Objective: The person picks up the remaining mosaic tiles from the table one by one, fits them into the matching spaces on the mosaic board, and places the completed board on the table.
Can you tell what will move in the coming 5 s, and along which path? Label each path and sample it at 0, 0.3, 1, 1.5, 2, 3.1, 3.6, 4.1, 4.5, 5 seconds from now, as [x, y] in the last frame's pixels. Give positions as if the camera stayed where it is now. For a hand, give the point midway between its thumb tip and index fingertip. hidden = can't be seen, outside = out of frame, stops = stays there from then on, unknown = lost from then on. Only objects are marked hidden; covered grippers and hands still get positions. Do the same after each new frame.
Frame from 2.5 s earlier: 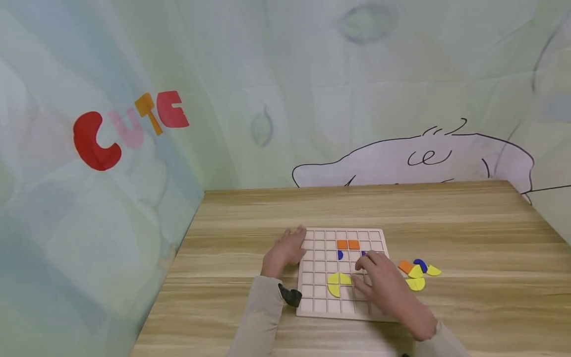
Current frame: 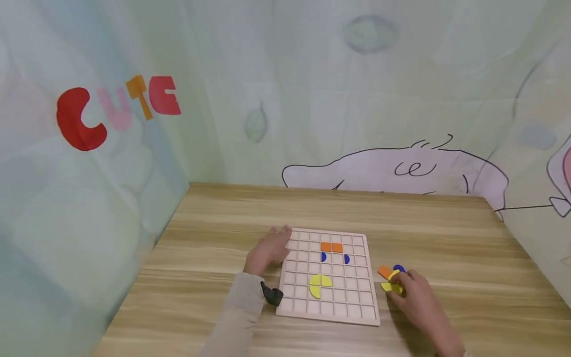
yellow quarter-circle tile: [386, 287] [386, 286] [384, 282] [375, 279] [363, 280] [333, 292] [327, 293] stops
right hand: [376, 287] [376, 286] [374, 283] [365, 280] [353, 280] [324, 291] [319, 292] stops

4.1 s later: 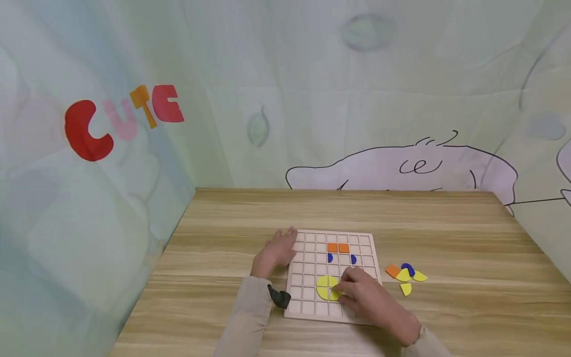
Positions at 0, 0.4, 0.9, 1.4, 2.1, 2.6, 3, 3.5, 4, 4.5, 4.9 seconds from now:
right hand: [324, 293] [322, 293] [324, 291] [324, 292] [326, 291] [332, 287] [341, 284] [360, 275] [378, 271] [394, 268] [397, 269]

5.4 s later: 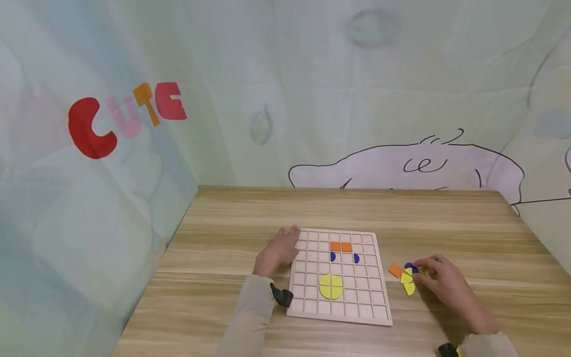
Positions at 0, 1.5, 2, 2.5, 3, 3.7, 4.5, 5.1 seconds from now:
blue semicircle tile: [415, 270] [396, 260] [384, 257] [370, 257] [354, 260] [338, 266] stops
right hand: [400, 270] [381, 260] [369, 257] [355, 258] [339, 261] [324, 267] stops

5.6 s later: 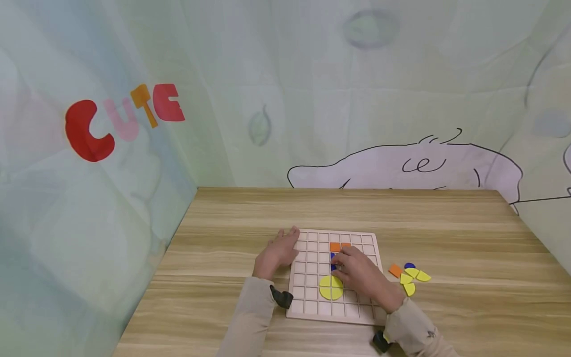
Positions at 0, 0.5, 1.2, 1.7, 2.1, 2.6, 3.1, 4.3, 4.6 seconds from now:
right hand: [320, 268] [320, 267] [325, 266] [338, 263] [351, 263] [370, 264] [386, 266] [401, 273] [401, 272]

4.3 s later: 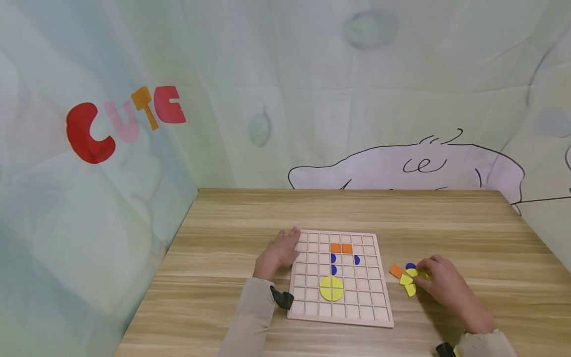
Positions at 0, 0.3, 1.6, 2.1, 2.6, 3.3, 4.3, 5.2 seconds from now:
yellow quarter-circle tile: [412, 273] [412, 270] [380, 264] [366, 269] [355, 275] [350, 281] stops
right hand: [402, 274] [402, 273] [371, 265] [357, 268] [347, 274] [340, 281] stops

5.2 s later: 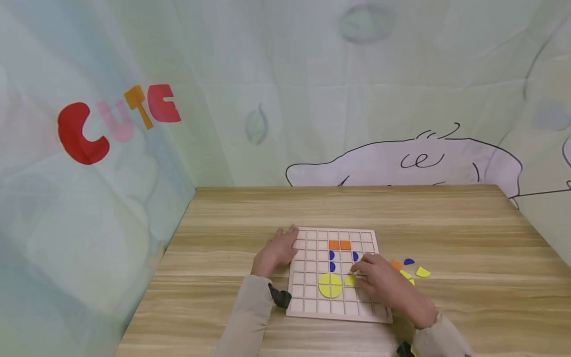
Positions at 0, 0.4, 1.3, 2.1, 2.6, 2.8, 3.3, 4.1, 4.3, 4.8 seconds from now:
yellow quarter-circle tile: [423, 273] [423, 273] [422, 272] [423, 273] [421, 270] [418, 268] [412, 263] [385, 266] [375, 271] [364, 277]
right hand: [342, 276] [362, 267] [410, 275] [411, 276] [409, 273] [408, 269] [401, 263] [375, 265] [364, 270] [352, 277]

